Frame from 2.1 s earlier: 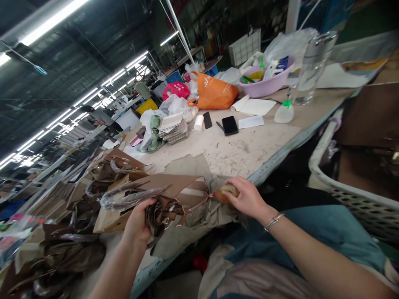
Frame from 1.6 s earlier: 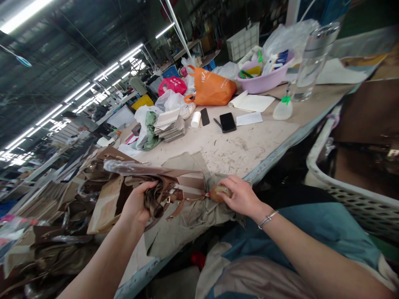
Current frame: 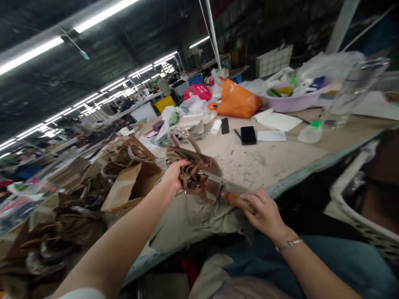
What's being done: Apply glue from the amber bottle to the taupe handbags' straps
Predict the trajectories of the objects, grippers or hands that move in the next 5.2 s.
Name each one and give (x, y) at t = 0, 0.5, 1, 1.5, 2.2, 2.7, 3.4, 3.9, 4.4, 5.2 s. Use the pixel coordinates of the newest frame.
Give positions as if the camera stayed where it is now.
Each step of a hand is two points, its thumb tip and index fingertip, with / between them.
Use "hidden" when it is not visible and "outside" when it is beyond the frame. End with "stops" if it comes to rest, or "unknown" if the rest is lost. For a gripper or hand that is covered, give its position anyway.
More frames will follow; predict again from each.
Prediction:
taupe handbag: (196, 173) (198, 171) (200, 170) (200, 170) (202, 168) (204, 167) (203, 166) (203, 167) (204, 167) hidden
amber glue bottle: (241, 201) (238, 196) (241, 195) (239, 200) (244, 190) (246, 192) (247, 190) (248, 187) (247, 190) (258, 162)
left hand: (190, 163)/(191, 162) (192, 162)/(194, 161) (192, 161)/(192, 159) (193, 160)/(193, 158) (195, 157)/(195, 157) (197, 156)/(197, 155) stops
right hand: (246, 204)/(242, 198) (244, 199)/(240, 194) (246, 198)/(241, 194) (243, 200)/(239, 196) (247, 193)/(245, 188) (249, 196)/(246, 192) (246, 192)/(247, 189) (248, 188)/(250, 184) (251, 191)/(249, 187) (261, 166)/(263, 159)

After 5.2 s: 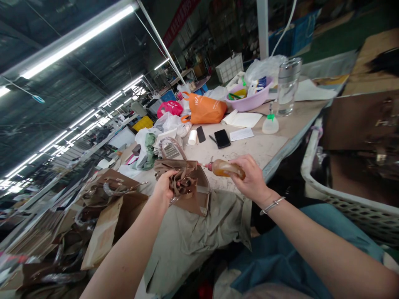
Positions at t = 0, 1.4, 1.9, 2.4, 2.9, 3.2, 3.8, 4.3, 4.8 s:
right hand: (232, 172)/(229, 165) (230, 169)/(232, 165) (229, 167)/(232, 163) (230, 170)/(233, 166) (232, 164)/(236, 160) (232, 168)/(234, 164) (231, 168)/(233, 164) (233, 170)/(236, 166) (231, 173)/(232, 168)

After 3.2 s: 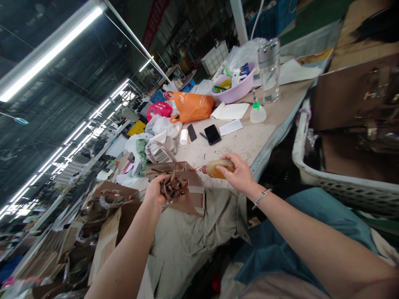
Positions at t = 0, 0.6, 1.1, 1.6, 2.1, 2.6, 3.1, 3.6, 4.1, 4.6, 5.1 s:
amber glue bottle: (219, 169) (218, 170) (220, 169) (220, 172) (220, 175) (218, 172) (219, 177) (220, 183) (219, 186) (218, 187) (220, 183)
right hand: (219, 166)/(222, 161) (218, 167)/(220, 162) (221, 168)/(222, 163) (219, 171)/(220, 166) (219, 173)/(219, 169) (218, 172)/(218, 167) (221, 176)/(220, 172) (224, 182)/(218, 180) (223, 183)/(218, 181) (219, 185)/(217, 182) (220, 184)/(220, 179)

